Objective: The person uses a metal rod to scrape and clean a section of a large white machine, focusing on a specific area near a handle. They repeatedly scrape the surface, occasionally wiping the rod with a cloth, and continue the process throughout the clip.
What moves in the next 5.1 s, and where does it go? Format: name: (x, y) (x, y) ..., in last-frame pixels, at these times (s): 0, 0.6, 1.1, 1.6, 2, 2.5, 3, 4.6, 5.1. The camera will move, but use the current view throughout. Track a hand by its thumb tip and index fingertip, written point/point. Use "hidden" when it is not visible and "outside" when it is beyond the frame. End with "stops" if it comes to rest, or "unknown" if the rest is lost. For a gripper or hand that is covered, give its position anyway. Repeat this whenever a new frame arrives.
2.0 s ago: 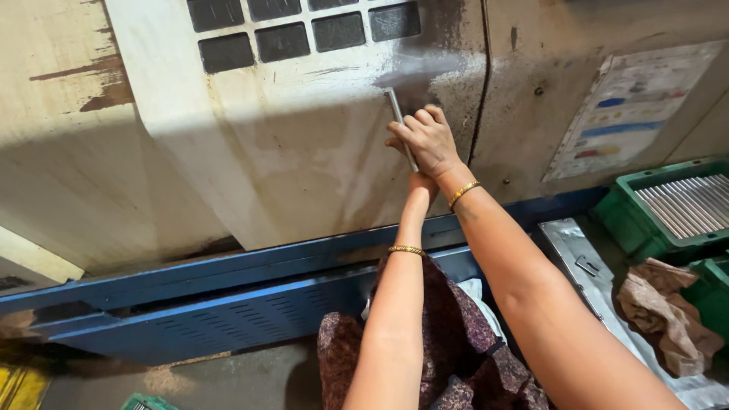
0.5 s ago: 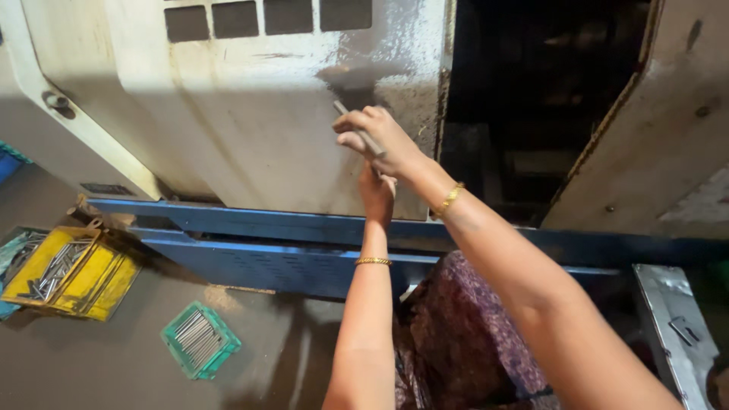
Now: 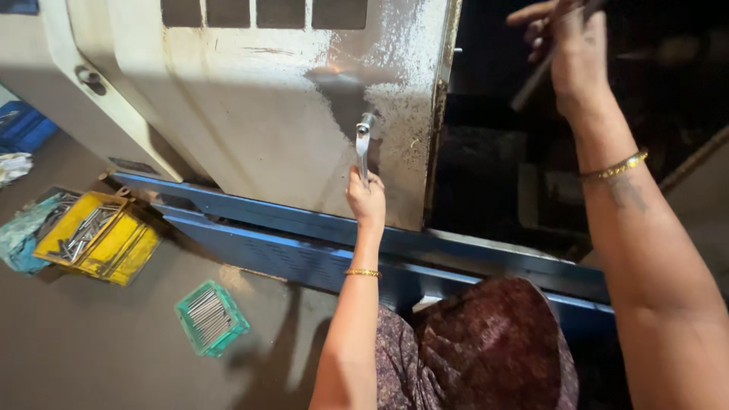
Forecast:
white sliding machine door with handle: (279, 100) (280, 104) (283, 106) (284, 107) (288, 108) (286, 105) (285, 107) (268, 90) (320, 90)
steel rod: (544, 66) (497, 56) (490, 83) (474, 71) (473, 49) (475, 46) (473, 47) (464, 46) hidden
steel rod: (458, 49) (466, 48) (514, 58) (499, 51) (498, 59) (466, 70) (463, 71) hidden hidden
left hand: (370, 179)/(371, 173) (366, 186)/(368, 183) (369, 189)/(369, 187) (370, 189)/(371, 187) (371, 189)/(372, 188) (373, 188)/(375, 187) (374, 190)/(375, 188) (373, 173)/(371, 168) (424, 178)/(429, 178)
right hand: (570, 3)/(519, 25) (481, 34)/(473, 28) (566, 38)/(523, 39) (532, 19)/(493, 38) (484, 21)/(489, 40) (444, 54)/(494, 35) (441, 52)/(494, 31) unknown

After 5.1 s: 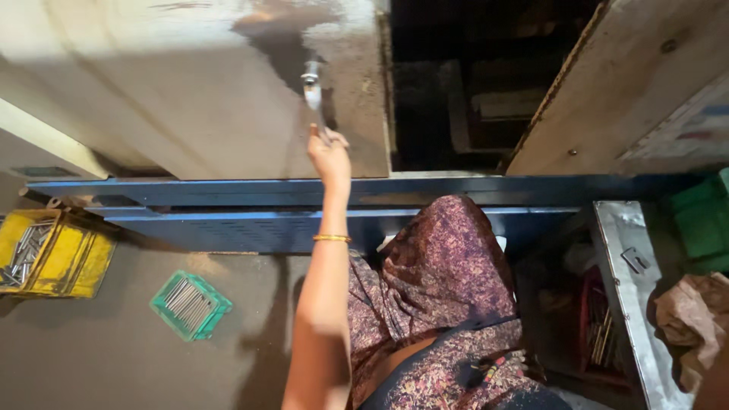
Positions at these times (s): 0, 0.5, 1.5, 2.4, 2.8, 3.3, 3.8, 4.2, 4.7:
white sliding machine door with handle: (194, 55) (309, 53) (360, 67) stops
steel rod: hidden (551, 201) (626, 267) (527, 219) (533, 231) (528, 235) (523, 226) (511, 229) (514, 223)
left hand: (332, 133)/(335, 133) (433, 140)/(439, 144) (493, 204)/(494, 185) (540, 232)/(537, 223) (541, 239)/(540, 230) (540, 245)/(536, 233) (526, 211)/(526, 218) (521, 205)/(519, 220) (521, 208)/(520, 216)

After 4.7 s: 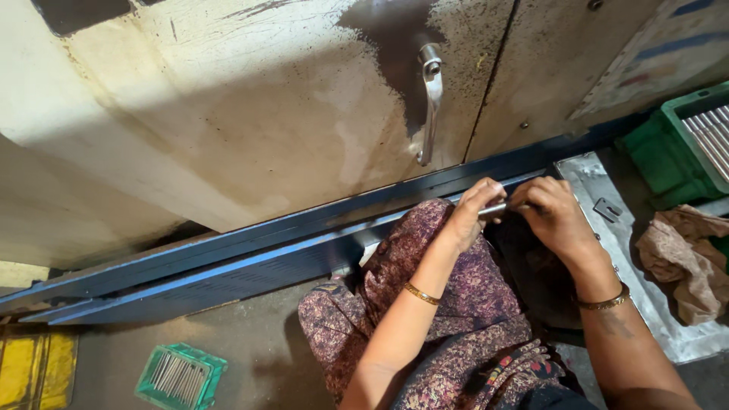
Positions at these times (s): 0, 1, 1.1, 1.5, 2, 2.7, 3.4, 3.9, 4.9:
steel rod: (497, 208) (507, 210) (507, 210) (499, 215) (513, 201) (539, 177) (611, 209) (583, 208) (513, 209)
small slotted metal gauge plate: (607, 211) (607, 211) (607, 211) (607, 211) (607, 211) (605, 213) (603, 214) (569, 213) (488, 209)
left hand: (499, 189)/(500, 198) (518, 215)/(509, 206) (519, 217)/(509, 206) (493, 186)/(492, 208) (512, 197)/(505, 197) (534, 217)/(536, 198) (528, 219)/(534, 207) (524, 215)/(529, 204) (486, 181)/(489, 197)
right hand: (518, 210)/(518, 205) (539, 213)/(536, 201) (538, 213)/(536, 203) (519, 217)/(516, 209) (532, 207)/(530, 199) (568, 198)/(562, 182) (586, 215)/(611, 208) (575, 212)/(591, 209) (518, 218)/(518, 206)

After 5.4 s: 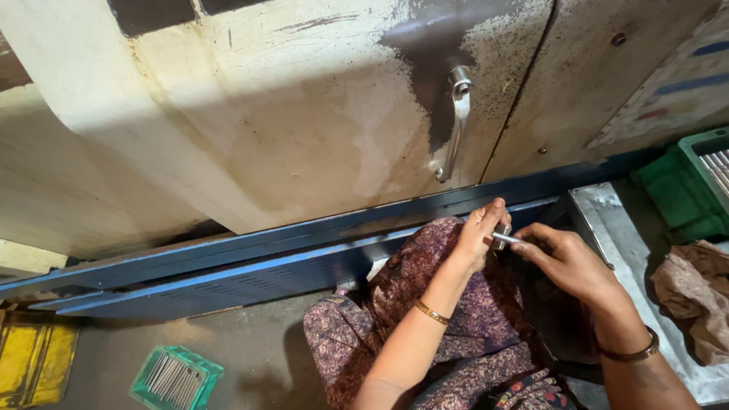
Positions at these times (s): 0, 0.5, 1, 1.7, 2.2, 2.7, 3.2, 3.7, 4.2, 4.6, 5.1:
steel rod: (511, 240) (505, 243) (539, 230) (605, 223) (652, 238) outside outside hidden hidden hidden hidden
small slotted metal gauge plate: (501, 236) (502, 241) (506, 229) (560, 231) (619, 248) (626, 249) stops
beige cloth rag: (696, 296) (696, 296) (696, 296) (696, 296) (696, 296) (696, 296) (696, 296) (696, 296) (696, 296) (705, 301) (614, 215)
left hand: (499, 201)/(502, 225) (505, 204)/(504, 227) (507, 197)/(508, 220) (530, 216)/(533, 212) (546, 231)/(549, 230) (549, 236)/(553, 234) (544, 228)/(548, 229) (552, 233)/(553, 232) (558, 238)/(560, 237) (559, 245)/(562, 242) (546, 231)/(549, 222)
right hand: (517, 247)/(516, 241) (512, 250)/(510, 257) (541, 234)/(534, 244) (572, 229)/(585, 223) (619, 242)/(640, 240) outside outside outside (721, 187)/outside (633, 261)/(674, 253) (621, 227)/(625, 220)

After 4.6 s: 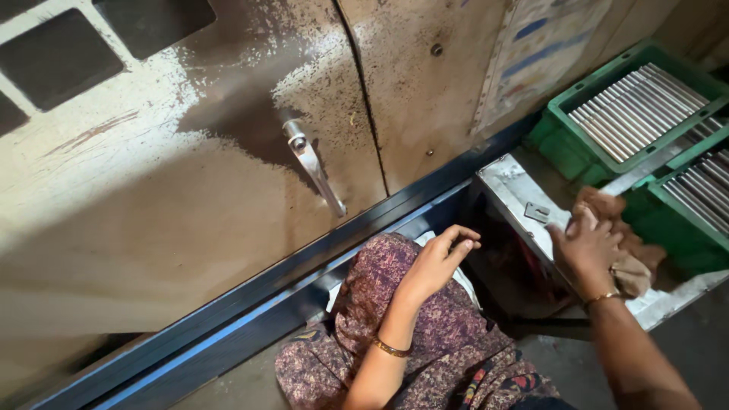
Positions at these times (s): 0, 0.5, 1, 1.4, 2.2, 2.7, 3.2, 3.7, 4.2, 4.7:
steel rod: hidden hidden hidden hidden hidden (388, 241) (397, 321) (353, 264) (450, 295) (563, 234)
beige cloth rag: (615, 241) (516, 191) (451, 223) (471, 232) (454, 230) (438, 276) (324, 323) (428, 344) (460, 370) (465, 358)
left hand: (471, 243)/(474, 237) (457, 230)/(459, 219) (449, 229)/(451, 212) (464, 227)/(471, 219) (444, 219)/(456, 208) (420, 249)/(427, 240) (274, 298)/(292, 278) (389, 290)/(385, 277) (455, 319)/(436, 307) (455, 310)/(445, 292)
right hand: (547, 225)/(579, 205) (522, 203)/(525, 193) (679, 152)/(670, 155) (675, 212)/(679, 206) (671, 248)/(674, 242) (455, 275)/(452, 259) (425, 311)/(428, 301) (415, 282)/(414, 271) (455, 335)/(432, 302) (623, 223)/(579, 229)

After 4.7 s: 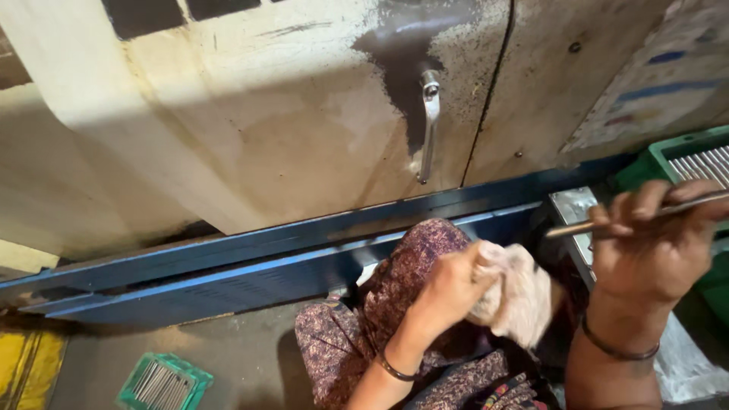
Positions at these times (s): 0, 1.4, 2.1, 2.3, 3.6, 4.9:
steel rod: (632, 215) (540, 211) (467, 208) (470, 224) (402, 29) (414, 56)
beige cloth rag: (513, 292) (622, 271) stops
left hand: (504, 272)/(498, 255) (507, 273)/(506, 229) (407, 233)/(420, 221) (404, 229)/(417, 217) (320, 51)/(306, 7) (321, 49)/(308, 7)
right hand: (693, 214)/(649, 212) (555, 197)/(571, 161) (477, 206)/(464, 177) (458, 230)/(438, 216) (366, 27)/outside (374, 57)/(380, 28)

